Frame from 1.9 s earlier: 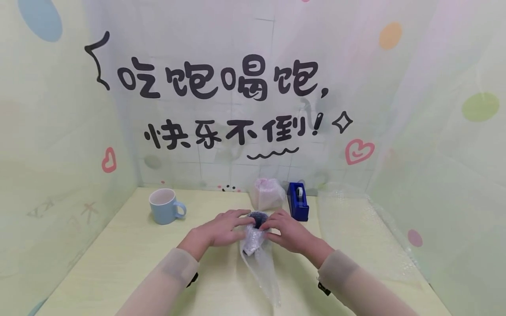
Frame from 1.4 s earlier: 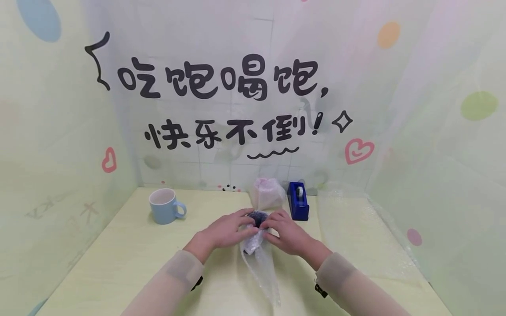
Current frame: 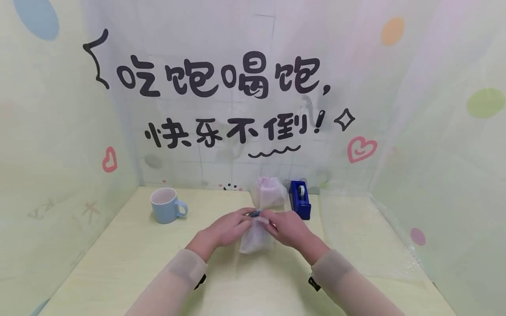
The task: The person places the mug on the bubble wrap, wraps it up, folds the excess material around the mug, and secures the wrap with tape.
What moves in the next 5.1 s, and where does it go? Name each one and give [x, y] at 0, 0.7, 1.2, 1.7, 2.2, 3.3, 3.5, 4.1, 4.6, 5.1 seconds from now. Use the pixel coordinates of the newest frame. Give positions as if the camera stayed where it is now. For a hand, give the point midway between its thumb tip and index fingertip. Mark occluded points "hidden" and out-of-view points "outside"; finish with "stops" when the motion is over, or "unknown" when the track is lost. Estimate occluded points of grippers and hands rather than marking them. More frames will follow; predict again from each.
left hand: [248, 218] [251, 225] [251, 225] [251, 223] [252, 230] [251, 236] [253, 235] [253, 228] stops
right hand: [256, 222] [256, 218] [253, 226] [251, 232] [251, 233] [255, 233] [255, 233] [255, 233] [255, 233] [269, 201]

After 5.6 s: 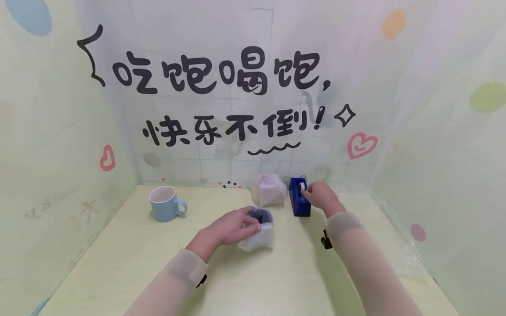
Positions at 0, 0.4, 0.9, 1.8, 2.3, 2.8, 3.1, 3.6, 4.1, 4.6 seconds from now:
strip of clear tape: hidden hidden hidden hidden [304, 198] [303, 200] [303, 201] [302, 217] [302, 213] [302, 206]
right hand: [300, 195] [298, 198] [297, 197] [298, 195] [297, 205] [297, 205] [297, 208] [295, 234] [295, 223] [296, 210]

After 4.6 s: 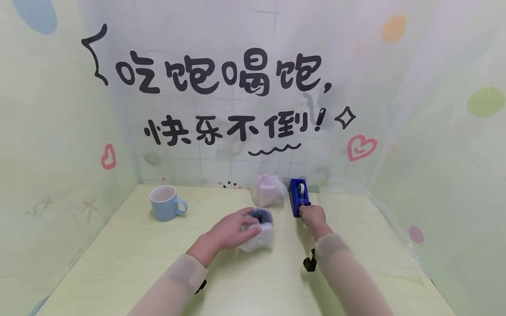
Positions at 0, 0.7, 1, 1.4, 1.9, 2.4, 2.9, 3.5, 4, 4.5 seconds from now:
strip of clear tape: [302, 207] [302, 207] [302, 212] [299, 207] [283, 206] [262, 209] [260, 208] [263, 215] stops
right hand: [296, 211] [295, 213] [296, 216] [290, 206] [275, 202] [255, 199] [253, 196] [255, 201] [255, 204] [252, 211]

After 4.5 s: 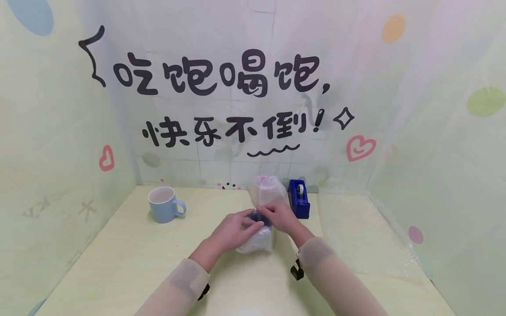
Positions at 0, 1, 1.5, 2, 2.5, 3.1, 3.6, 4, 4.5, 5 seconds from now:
dark mug in bubble wrap: [256, 233] [257, 233] [256, 232] [252, 231] [250, 231] [241, 209] [239, 193] stops
left hand: [254, 226] [256, 230] [243, 214] [234, 221] [231, 231] [222, 209] [222, 198] [226, 196] [226, 197] [223, 204]
right hand: [251, 212] [252, 212] [263, 218] [255, 228] [259, 235] [248, 213] [243, 202] [244, 202] [245, 203] [273, 203]

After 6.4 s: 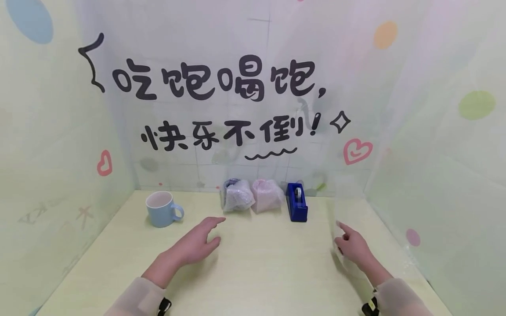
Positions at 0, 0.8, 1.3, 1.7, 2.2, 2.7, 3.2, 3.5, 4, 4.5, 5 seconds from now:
clear bubble wrap sheet: [368, 228] [269, 235] [257, 265] [250, 268] [250, 271] [252, 271] [251, 270] stops
left hand: [216, 227] [201, 212] [209, 262] [200, 276] [202, 274] [204, 270] [174, 206] [148, 201] [153, 204] stops
right hand: [330, 230] [281, 277] [277, 294] [282, 271] [282, 268] stops

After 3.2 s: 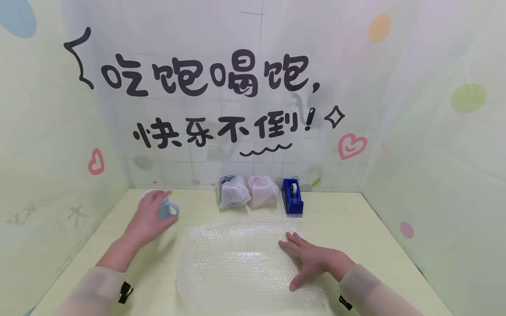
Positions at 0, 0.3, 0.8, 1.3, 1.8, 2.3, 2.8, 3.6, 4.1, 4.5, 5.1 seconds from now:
light blue mug: [161, 209] [156, 208] [157, 208] [157, 209] [158, 210] [209, 207] [249, 229] [250, 236] stops
left hand: [169, 204] [142, 200] [147, 203] [148, 204] [150, 203] [202, 203] [241, 226] [243, 234] [243, 236] stops

